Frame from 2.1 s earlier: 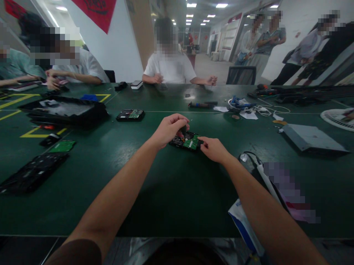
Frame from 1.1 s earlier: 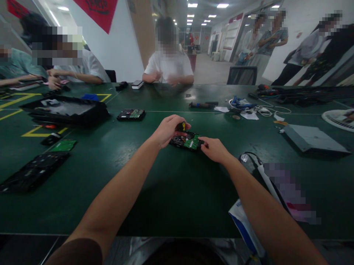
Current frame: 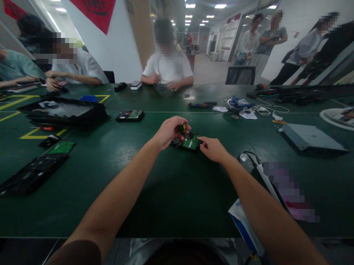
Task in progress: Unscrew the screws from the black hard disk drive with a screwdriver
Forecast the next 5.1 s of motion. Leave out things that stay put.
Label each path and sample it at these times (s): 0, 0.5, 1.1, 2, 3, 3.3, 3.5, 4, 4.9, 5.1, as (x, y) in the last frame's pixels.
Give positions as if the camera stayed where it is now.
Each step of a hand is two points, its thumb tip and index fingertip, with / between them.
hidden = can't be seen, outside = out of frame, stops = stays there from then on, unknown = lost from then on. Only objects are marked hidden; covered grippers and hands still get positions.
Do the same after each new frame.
left hand: (184, 121)/(188, 123) (181, 120)/(186, 124) (183, 121)/(188, 126) (181, 119)/(186, 125) (181, 118)/(185, 127) (185, 119)/(187, 128) stops

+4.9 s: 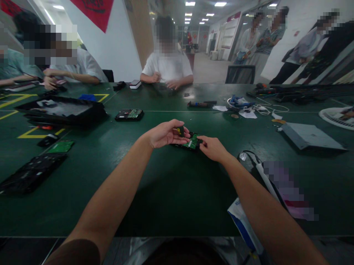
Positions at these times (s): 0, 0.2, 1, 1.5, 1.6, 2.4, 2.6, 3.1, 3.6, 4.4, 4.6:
left hand: (184, 123)/(188, 130) (183, 122)/(187, 129) (182, 118)/(185, 127) (183, 119)/(185, 126) (184, 119)/(187, 128) (184, 118)/(188, 127) (184, 118)/(186, 125) (185, 119)/(187, 128) (184, 117)/(183, 124) (183, 119)/(186, 127) (183, 118)/(186, 127)

